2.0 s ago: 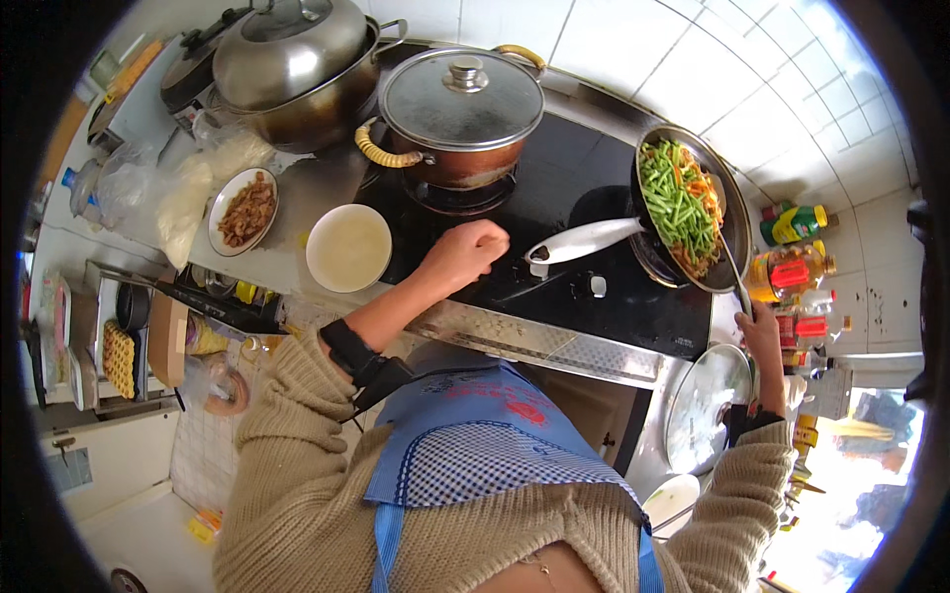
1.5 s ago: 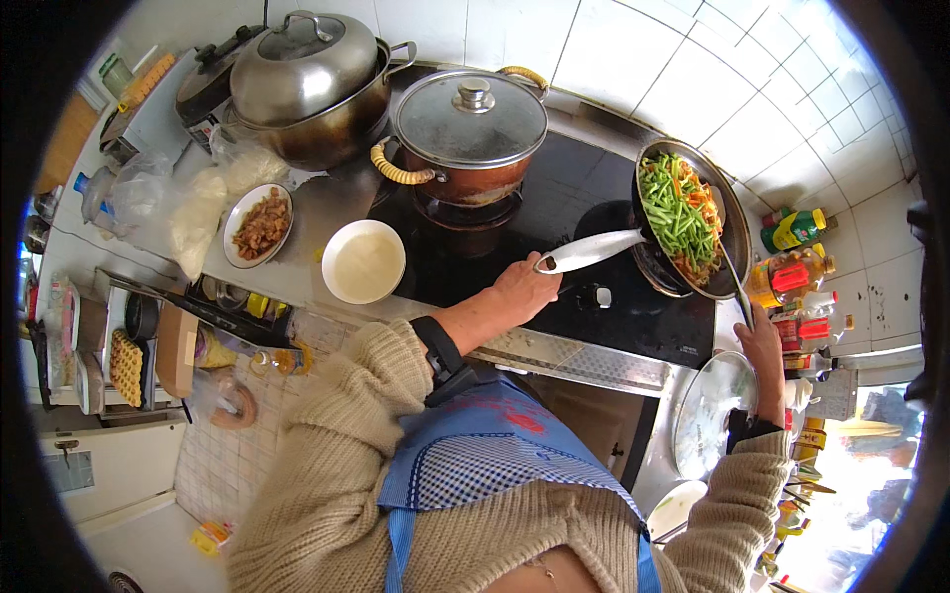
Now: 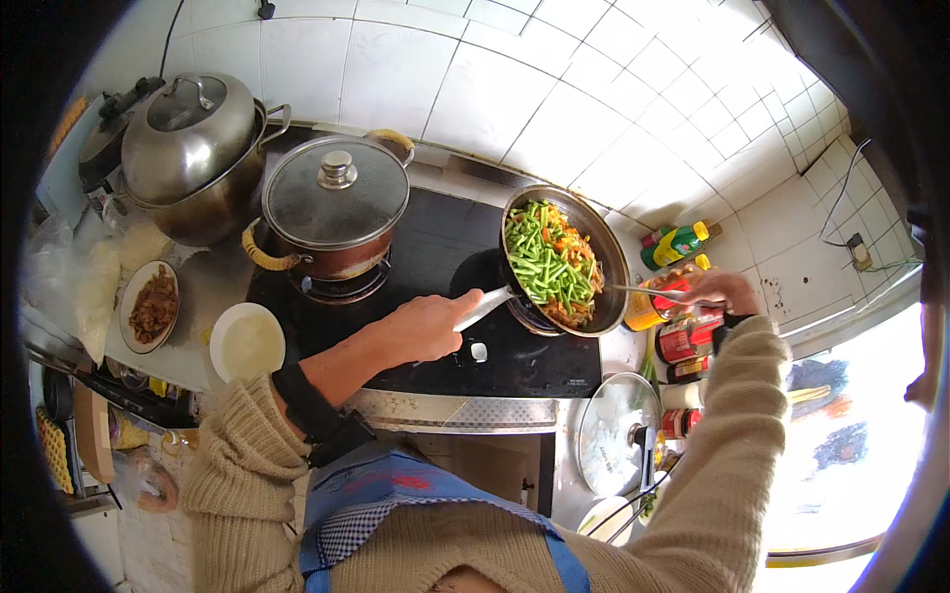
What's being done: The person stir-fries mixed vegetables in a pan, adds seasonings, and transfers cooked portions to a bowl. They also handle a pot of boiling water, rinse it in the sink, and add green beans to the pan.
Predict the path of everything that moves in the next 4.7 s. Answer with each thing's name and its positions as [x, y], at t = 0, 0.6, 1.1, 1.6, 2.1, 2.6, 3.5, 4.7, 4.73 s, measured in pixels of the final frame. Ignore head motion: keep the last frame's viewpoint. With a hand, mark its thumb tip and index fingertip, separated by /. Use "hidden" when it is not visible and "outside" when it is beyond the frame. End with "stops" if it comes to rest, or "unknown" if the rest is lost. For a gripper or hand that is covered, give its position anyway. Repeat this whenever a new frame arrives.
metal spatula: [638, 291] [636, 276] [625, 292] [608, 283] [633, 224] [646, 250] [650, 275] [639, 235] [630, 233]
right hand: [675, 298]/[686, 309] [677, 330]/[690, 322] [719, 370]/[719, 336] [660, 328]/[665, 324] [681, 281]/[683, 272] [702, 319]/[701, 292] [735, 330]/[725, 300] [689, 312]/[690, 284] [680, 311]/[679, 283]

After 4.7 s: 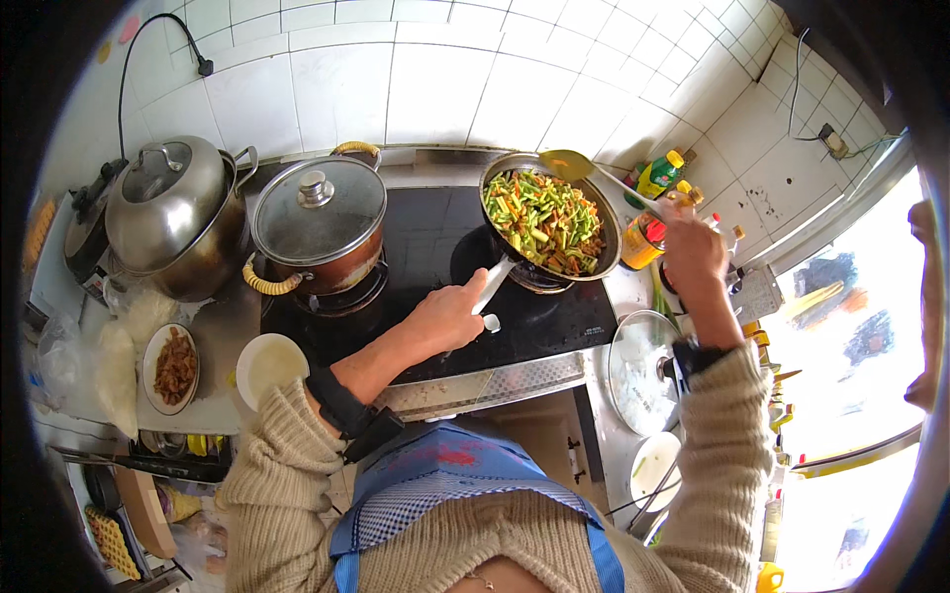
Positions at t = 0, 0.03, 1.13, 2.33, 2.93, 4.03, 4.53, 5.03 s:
frying pan with steel handle: [549, 216] [549, 218] [547, 214] [538, 220] [521, 221] [531, 221] [542, 221] [559, 216]
metal spatula: [606, 175] [596, 175] [614, 214] [595, 256] stops
small seasoning spoon: hidden hidden hidden hidden hidden [721, 342] [741, 323] [732, 257]
left hand: [475, 320]/[477, 269] [475, 320]/[477, 269] [460, 329]/[466, 278] [420, 315]/[415, 267] [425, 319]/[407, 288] [429, 318]/[421, 291] [431, 319]/[428, 292] [470, 322]/[461, 287]
right hand: [674, 234]/[668, 208] [666, 236]/[658, 210] [658, 248]/[661, 240] [730, 343]/[732, 345] [725, 340]/[725, 342] [723, 344]/[724, 349] [747, 326]/[747, 333] [738, 257]/[740, 260]

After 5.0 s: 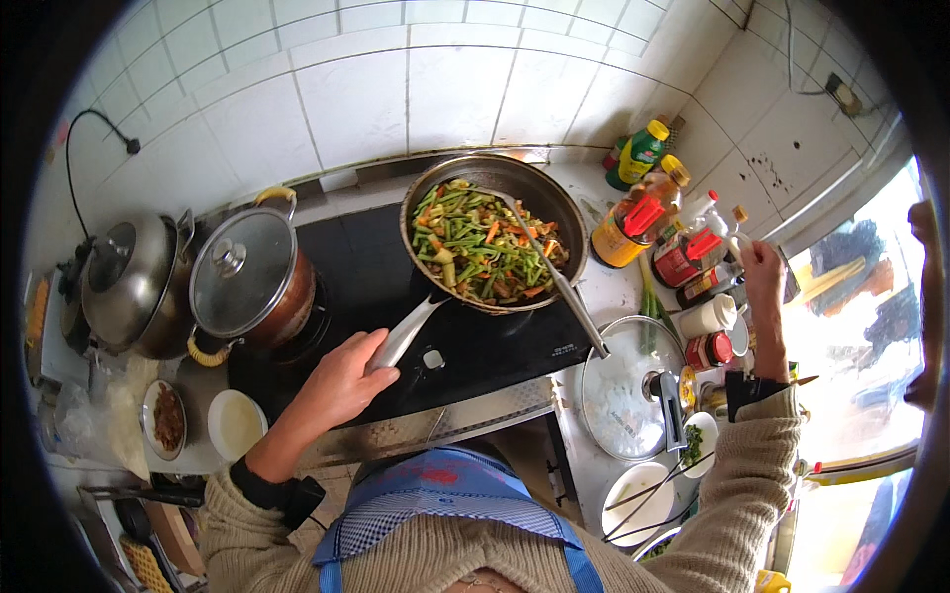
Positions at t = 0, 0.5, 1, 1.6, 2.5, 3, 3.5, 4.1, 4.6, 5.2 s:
frying pan with steel handle: [493, 233] [473, 234] [508, 231] [496, 235] [503, 232] [504, 232] [503, 229] [472, 233] [509, 232] [485, 238]
small seasoning spoon: [736, 248] [542, 199] [752, 297] [739, 327] [731, 337] [743, 337] [769, 301] [540, 217] [754, 318] hidden
left hand: [394, 373]/[387, 333] [401, 376]/[393, 330] [378, 374]/[377, 333] [364, 374]/[350, 335] [372, 373]/[361, 333] [371, 373]/[360, 332] [390, 375]/[385, 337] [408, 373]/[403, 330] [395, 382]/[401, 329] [405, 395]/[401, 337]
right hand: [744, 248]/[747, 250] [568, 222]/[564, 206] [753, 307]/[754, 315] [736, 339]/[737, 340] [736, 344]/[737, 349] [744, 342]/[743, 350] [772, 315]/[772, 320] [568, 247]/[563, 233] [753, 322]/[760, 323] [630, 301]/[640, 270]

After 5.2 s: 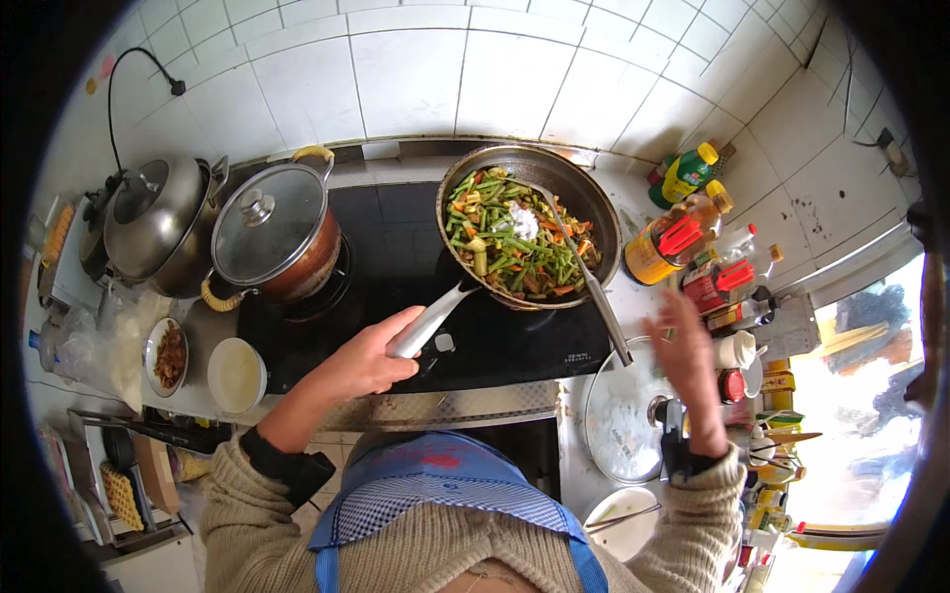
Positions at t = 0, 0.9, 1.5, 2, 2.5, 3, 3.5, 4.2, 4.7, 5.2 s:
frying pan with steel handle: [527, 227] [548, 222] [544, 219] [545, 221] [546, 221] [543, 221] [536, 227] stops
metal spatula: [582, 268] [615, 242] [601, 218] [581, 260] [617, 224] [605, 280] stops
soy sauce jug with yellow label and red handle: [672, 239] [672, 239] [672, 239] [672, 239] [672, 239] [672, 239] [672, 239] [678, 267] [652, 277] [636, 272]
left hand: [415, 369]/[423, 310] [434, 360]/[448, 300] [432, 359]/[447, 296] [432, 361]/[449, 300] [432, 362]/[446, 301] [424, 355]/[432, 299] [473, 290]/[479, 256] [635, 203]/[668, 172] [606, 198]/[585, 219] [543, 178]/[522, 205]
right hand: [658, 321]/[674, 291] [658, 243]/[676, 268] [703, 300]/[719, 263] [656, 333]/[673, 299] [663, 313]/[678, 291] [627, 298]/[643, 287] [688, 212]/[685, 209] [682, 242]/[693, 240] [642, 261]/[667, 259] [622, 254]/[646, 251]

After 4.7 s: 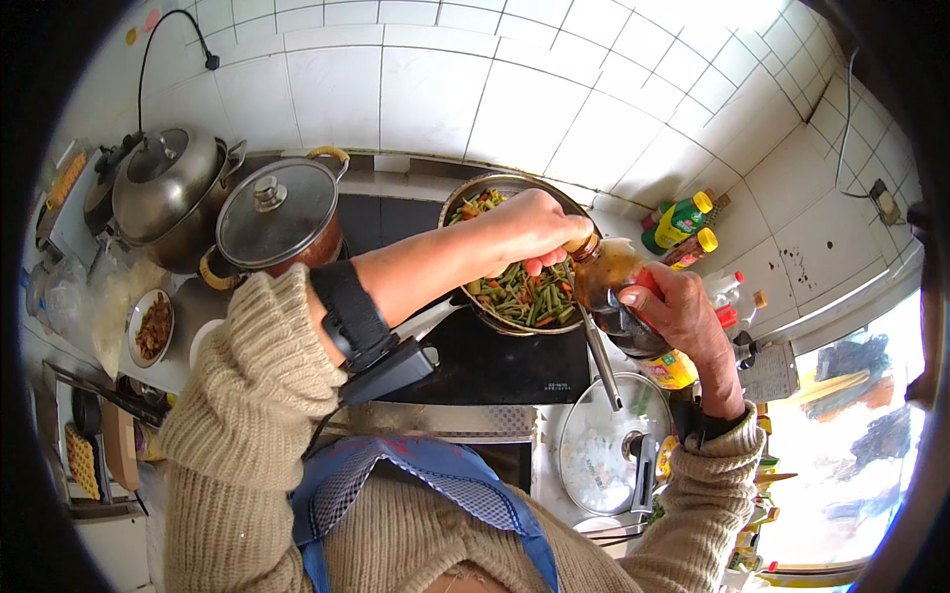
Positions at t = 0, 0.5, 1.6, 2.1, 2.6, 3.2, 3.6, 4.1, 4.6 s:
soy sauce jug with yellow label and red handle: [631, 308] [615, 304] [618, 292] [648, 280] [637, 220] [634, 188] stops
green squeeze bottle with yellow cap: [677, 222] [677, 222] [677, 222] [677, 222] [677, 222] [677, 220] [659, 220] [684, 243] [651, 390]
left hand: [593, 230]/[571, 249] [535, 208]/[513, 231] [564, 228]/[547, 247] [604, 234]/[616, 220] [598, 237]/[622, 193] [475, 239]/[482, 196] [481, 267]/[490, 232] [523, 279]/[548, 258] [618, 299]/[703, 253]
right hand: [622, 292]/[646, 292] [603, 285]/[627, 285] [608, 275]/[623, 277] [632, 281]/[647, 280] [645, 202]/[643, 214] [672, 210]/[710, 228] [649, 221]/[679, 221] [681, 247]/[696, 241] [689, 416]/[646, 334]

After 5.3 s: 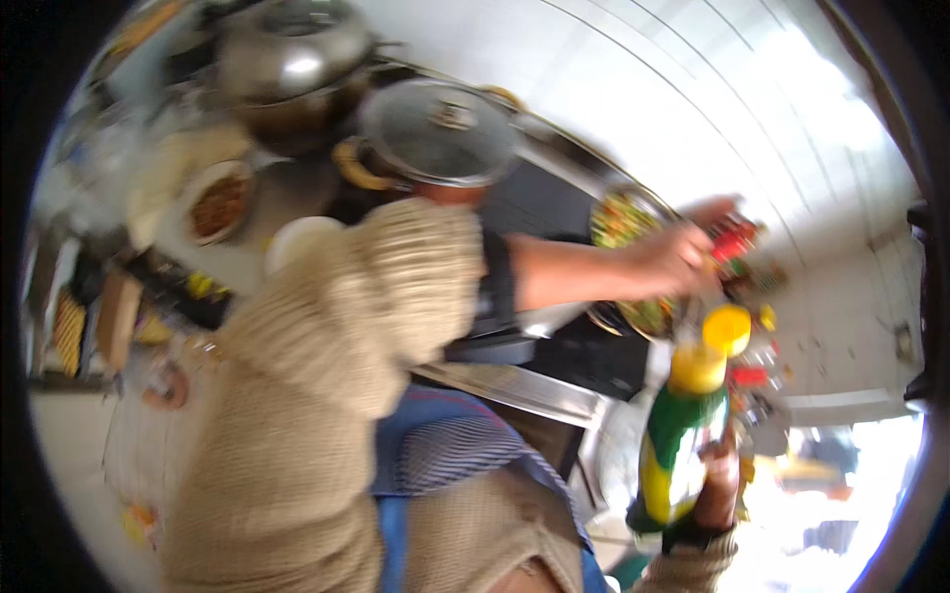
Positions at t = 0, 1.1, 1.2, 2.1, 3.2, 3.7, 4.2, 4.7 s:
metal spatula: [681, 334] [681, 334] [681, 334] [681, 334] [681, 334] [681, 334] [681, 334] [725, 264]
green squeeze bottle with yellow cap: [681, 437] [704, 370] [703, 369] [738, 326] [728, 297] [730, 293] [738, 292] [738, 292]
left hand: [712, 314]/[715, 295] [702, 340]/[703, 357] [701, 341]/[703, 357] [715, 312]/[690, 285] [536, 218]/[531, 207] [516, 228]/[514, 217] [540, 327]/[535, 283] [542, 341]/[550, 295]
right hand: [718, 439]/[712, 390] [711, 337]/[699, 345] [709, 337]/[697, 345] [758, 315]/[739, 301] [732, 287]/[761, 309] [736, 290]/[767, 288] [700, 329]/[721, 309] [745, 331]/[752, 310]

